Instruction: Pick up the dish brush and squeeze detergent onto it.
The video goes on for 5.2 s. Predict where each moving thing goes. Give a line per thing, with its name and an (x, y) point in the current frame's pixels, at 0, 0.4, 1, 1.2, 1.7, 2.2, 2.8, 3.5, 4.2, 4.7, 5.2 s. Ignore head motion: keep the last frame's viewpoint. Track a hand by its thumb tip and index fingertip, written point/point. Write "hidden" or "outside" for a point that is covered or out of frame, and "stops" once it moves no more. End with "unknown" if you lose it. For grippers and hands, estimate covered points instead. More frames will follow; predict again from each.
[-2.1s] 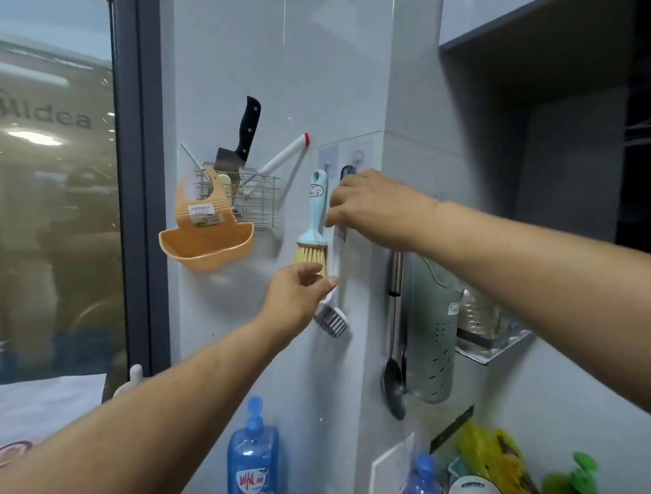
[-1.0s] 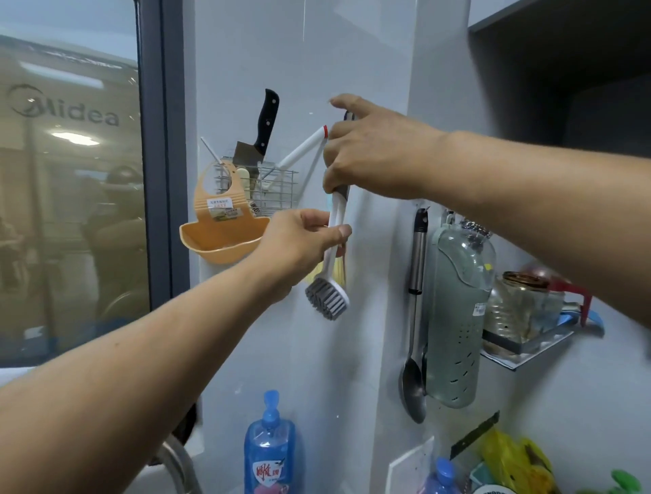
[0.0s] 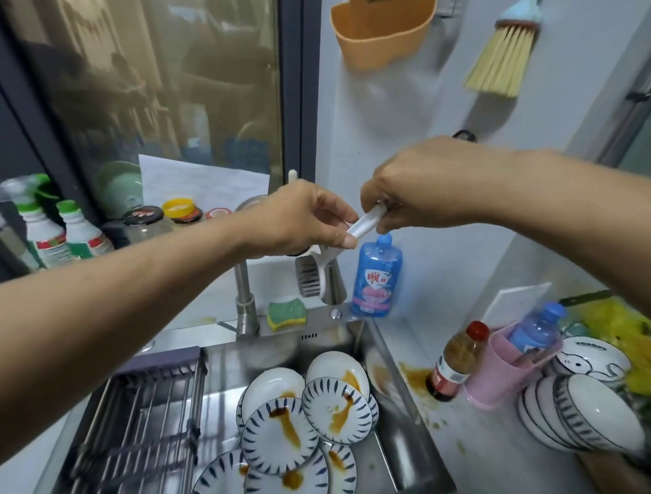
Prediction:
white dish brush: (364, 224) (385, 277) (421, 286) (415, 273) (372, 264) (335, 268) (342, 267) (390, 290) (402, 280) (401, 275) (397, 278)
steel gooseneck faucet: (244, 219) (244, 219) (244, 219) (258, 208) (245, 212) (217, 213) (207, 206) (214, 210) stops
left hand: (354, 245)/(354, 224) (345, 227)/(346, 216) (345, 252)/(345, 248) (343, 255)/(323, 255) (307, 302)/(315, 265) (190, 329)/(201, 271) (184, 263)/(188, 215) (334, 218)/(368, 204) (353, 223)/(390, 214) (348, 221)/(390, 216) (349, 226)/(390, 220)
right hand: (376, 227)/(377, 218) (399, 289)/(407, 277) (434, 303)/(448, 298) (422, 289)/(437, 283) (387, 281)/(398, 275) (349, 285)/(363, 285) (353, 283)/(366, 283) (400, 300)/(399, 313) (404, 286)/(403, 301) (399, 278)/(401, 288) (397, 286)/(397, 295)

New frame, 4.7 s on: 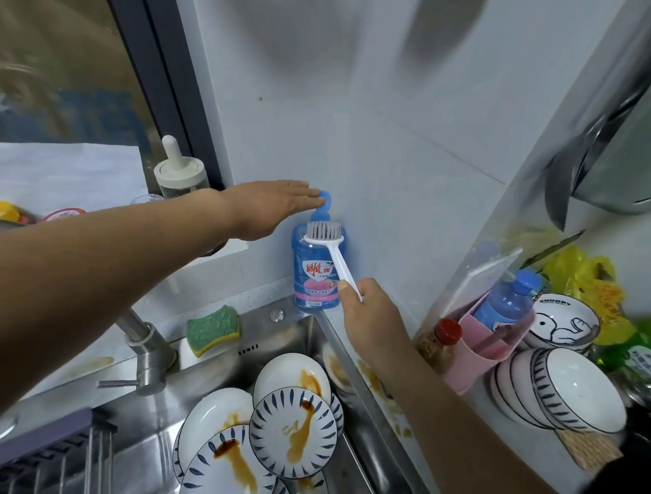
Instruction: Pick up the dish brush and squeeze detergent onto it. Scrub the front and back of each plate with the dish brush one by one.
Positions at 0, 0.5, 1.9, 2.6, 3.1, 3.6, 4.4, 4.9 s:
white dish brush: (345, 273) (341, 275) (352, 273) (305, 341) (251, 417) (269, 427) (303, 414) (294, 443)
white plate with blue striped rim: (294, 431) (294, 431) (294, 431) (294, 431) (294, 431) (294, 431) (290, 431) (212, 471)
left hand: (264, 204)/(322, 189) (266, 212)/(323, 195) (266, 208)/(306, 179) (210, 385)/(218, 370) (165, 455)/(177, 432) (169, 482)/(180, 462) (259, 449)/(263, 442) outside/(184, 486)
right hand: (344, 279)/(348, 290) (342, 287)/(345, 298) (354, 283)/(356, 297) (307, 356)/(316, 379) (257, 430)/(260, 453) (272, 440)/(280, 464) (309, 431)/(311, 444) (298, 455)/(287, 442)

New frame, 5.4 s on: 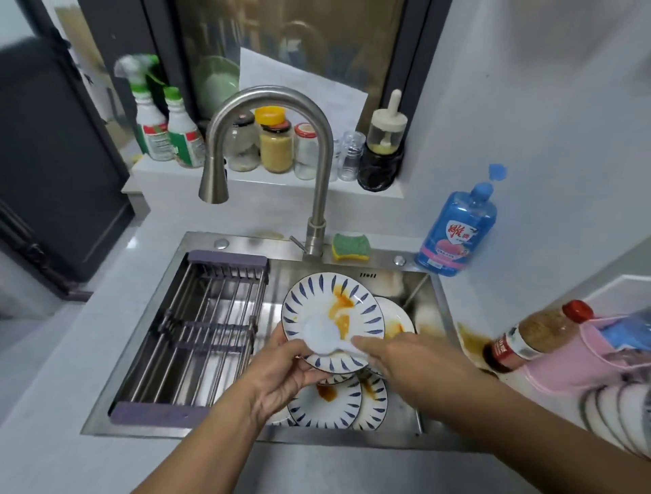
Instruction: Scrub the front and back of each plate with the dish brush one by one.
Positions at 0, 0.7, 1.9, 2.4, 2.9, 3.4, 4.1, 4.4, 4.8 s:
white dish brush: (356, 349) (365, 329) (355, 362) (357, 347) (360, 309) (370, 350) (379, 356) (388, 300) (392, 351)
white plate with blue striped rim: (333, 321) (350, 330) (340, 317) (335, 316) (352, 323) (344, 309) (341, 312) (353, 332) (337, 308)
left hand: (316, 357)/(317, 321) (324, 366)/(330, 319) (292, 310)/(329, 324) (291, 305)/(318, 312) (310, 306)/(333, 311) (304, 298)/(318, 301) (296, 293)/(315, 302) (317, 299)/(332, 301) (299, 284)/(312, 292)
right hand: (377, 354)/(355, 333) (384, 330)/(354, 312) (374, 361)/(353, 353) (387, 349)/(349, 333) (399, 312)/(356, 289) (385, 350)/(363, 336) (389, 354)/(368, 344) (426, 310)/(382, 284) (406, 353)/(389, 348)

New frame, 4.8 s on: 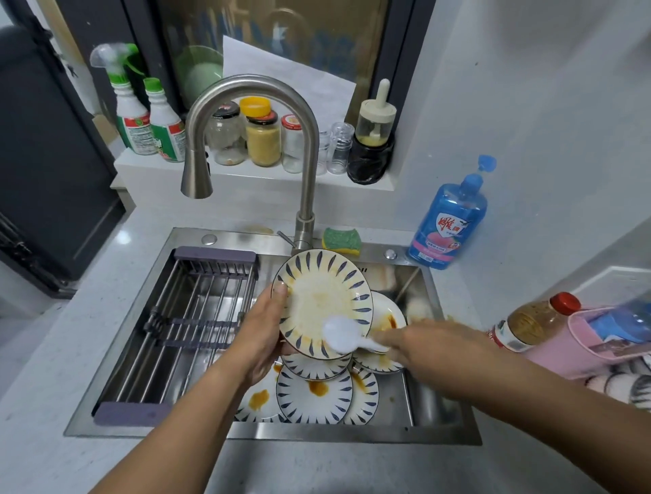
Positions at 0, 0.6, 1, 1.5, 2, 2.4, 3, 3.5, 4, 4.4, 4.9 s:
white dish brush: (378, 347) (379, 305) (385, 279) (382, 299) (356, 296) (350, 287) (387, 283) (386, 282) (387, 301) (362, 337) (382, 293)
white plate with blue striped rim: (322, 305) (310, 298) (323, 294) (323, 314) (307, 315) (306, 314) (304, 303) (307, 299) (301, 297) (298, 299) (315, 302)
left hand: (284, 281)/(299, 288) (270, 281)/(282, 284) (270, 280)/(301, 293) (334, 349)/(361, 315) (313, 326)/(305, 294) (311, 325)/(304, 293) (301, 311)/(293, 283) (290, 300)/(295, 278) (281, 294)/(294, 289) (282, 292)/(292, 291) (291, 305)/(309, 292)
right hand: (392, 349)/(376, 344) (386, 310)/(372, 292) (366, 286)/(366, 296) (359, 300)/(355, 308) (365, 297)/(346, 279) (360, 286)/(341, 270) (393, 283)/(376, 274) (391, 283)/(375, 269) (394, 305)/(380, 283) (374, 345)/(355, 310) (346, 310)/(363, 283)

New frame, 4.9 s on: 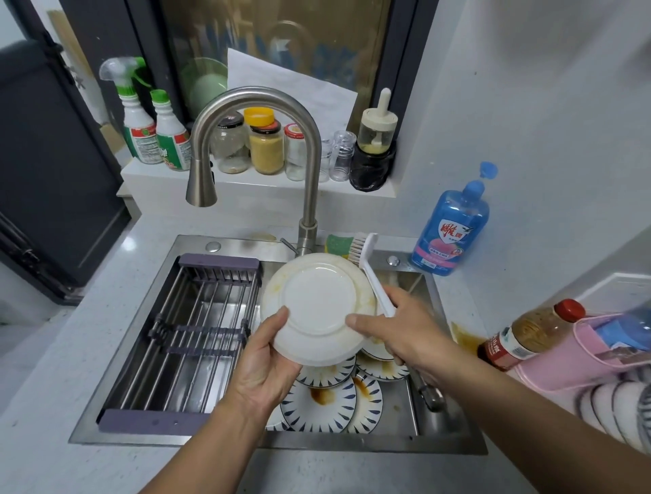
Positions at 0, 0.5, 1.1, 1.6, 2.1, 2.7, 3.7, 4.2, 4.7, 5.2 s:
white dish brush: (384, 300) (360, 274) (383, 271) (364, 317) (369, 318) (376, 284) (343, 285) (348, 280) (289, 301) (292, 303)
white plate with blue striped rim: (318, 309) (316, 321) (297, 304) (291, 296) (288, 294) (302, 307) (301, 319) (246, 289) (208, 307) (209, 309)
left hand: (294, 312)/(312, 299) (300, 331)/(313, 297) (291, 322)/(280, 285) (282, 295)/(283, 290) (276, 298)/(279, 290) (279, 306)/(297, 291) (275, 314)/(287, 299) (254, 330)/(281, 298) (209, 337)/(239, 297) (215, 341)/(234, 295)
right hand: (349, 317)/(366, 290) (356, 316)/(335, 258) (393, 270)/(369, 258) (376, 323)/(350, 296) (397, 333)/(360, 301) (391, 287)/(360, 266) (347, 284)/(326, 267) (346, 294)/(341, 284) (289, 311)/(280, 305) (295, 312)/(287, 314)

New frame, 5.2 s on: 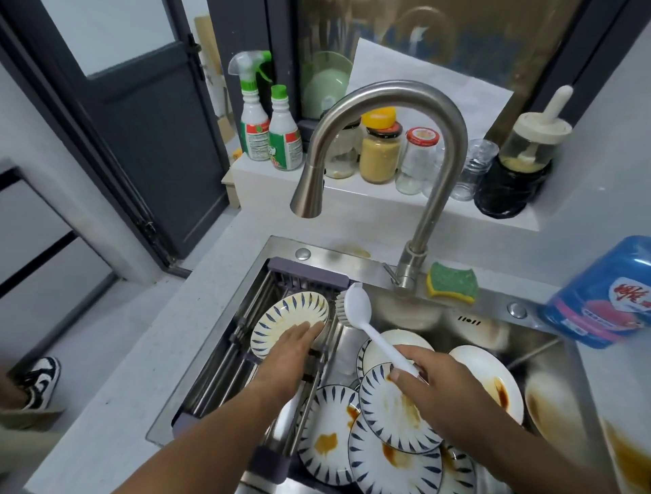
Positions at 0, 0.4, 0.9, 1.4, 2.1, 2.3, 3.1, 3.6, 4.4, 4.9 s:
white dish brush: (395, 356) (433, 380) (482, 390) (503, 424) (495, 444) (473, 404) (534, 432) (479, 454) (514, 397) (468, 483)
white plate with blue striped rim: (402, 407) (402, 407) (402, 407) (398, 414) (421, 409) (442, 413) (429, 375) (438, 389) (438, 409) (424, 387)
left hand: (292, 361)/(319, 315) (325, 352)/(326, 324) (377, 370)/(378, 351) (367, 420)/(364, 418) (388, 429)/(390, 398) (405, 442)/(412, 399) (388, 418)/(401, 358) (402, 443)/(407, 377) (397, 468)/(408, 396) (375, 375)/(405, 387)
right hand: (397, 370)/(386, 370) (434, 394)/(417, 382) (486, 409)/(470, 400) (505, 439)/(488, 424) (507, 455)/(485, 418) (492, 418)/(467, 379) (545, 443)/(512, 404) (501, 459)/(466, 414) (572, 433)/(504, 366) (480, 486)/(455, 452)

